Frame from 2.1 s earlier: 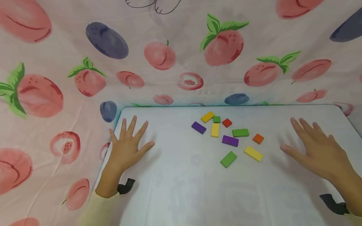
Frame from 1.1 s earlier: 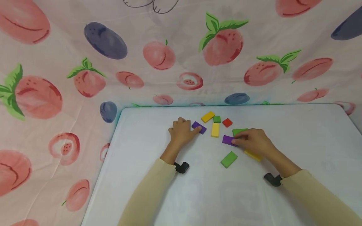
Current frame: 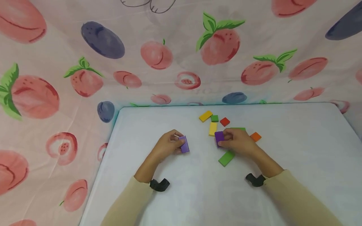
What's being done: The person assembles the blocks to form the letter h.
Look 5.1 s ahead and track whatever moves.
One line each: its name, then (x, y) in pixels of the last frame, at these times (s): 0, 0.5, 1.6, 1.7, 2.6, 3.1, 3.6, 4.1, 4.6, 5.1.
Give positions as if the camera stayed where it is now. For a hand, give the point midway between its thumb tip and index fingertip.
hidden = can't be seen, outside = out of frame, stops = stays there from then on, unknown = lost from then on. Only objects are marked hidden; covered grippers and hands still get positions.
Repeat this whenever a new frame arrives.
purple rectangular block: (184, 144) (187, 164) (189, 167) (189, 167) (190, 167) stops
purple rectangular block: (219, 139) (200, 138) (190, 148) (190, 148) (189, 151) stops
left hand: (186, 139) (187, 158) (187, 162) (187, 162) stops
right hand: (220, 140) (201, 136) (192, 144) (192, 145) (193, 148) stops

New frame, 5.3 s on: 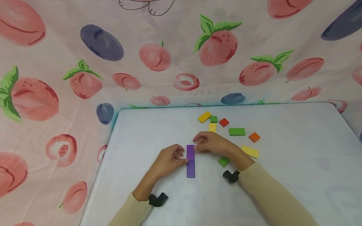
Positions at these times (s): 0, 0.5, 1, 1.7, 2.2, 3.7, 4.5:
light yellow rectangular block: (213, 128) (212, 130) (212, 130) (212, 130) (212, 132) (200, 133) (191, 136)
right hand: (195, 145) (213, 127) (214, 127) (215, 128) (214, 130) (202, 130) (192, 133)

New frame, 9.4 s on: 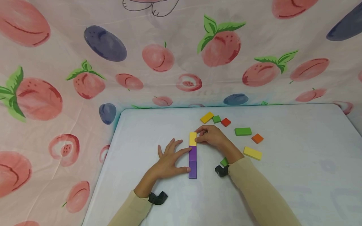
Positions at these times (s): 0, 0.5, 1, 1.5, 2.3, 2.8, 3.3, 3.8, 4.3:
golden yellow rectangular block: (207, 117) (207, 117) (206, 117) (206, 117) (204, 119) (198, 122) (196, 122) stops
right hand: (196, 136) (197, 129) (209, 114) (209, 116) (206, 119) (200, 120) stops

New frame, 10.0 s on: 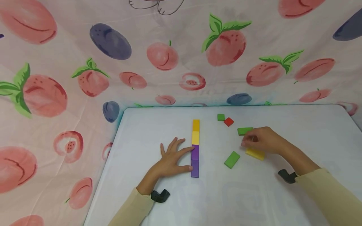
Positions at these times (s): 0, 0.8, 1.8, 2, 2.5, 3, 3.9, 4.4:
light yellow rectangular block: (255, 154) (254, 154) (245, 147) (241, 145) (232, 145) (221, 151) (226, 159) (229, 163)
green rectangular block: (232, 159) (232, 159) (232, 159) (232, 159) (232, 159) (232, 159) (242, 162) (243, 164)
right hand: (243, 144) (247, 152) (239, 142) (238, 139) (230, 140) (221, 146) (225, 153) (228, 159)

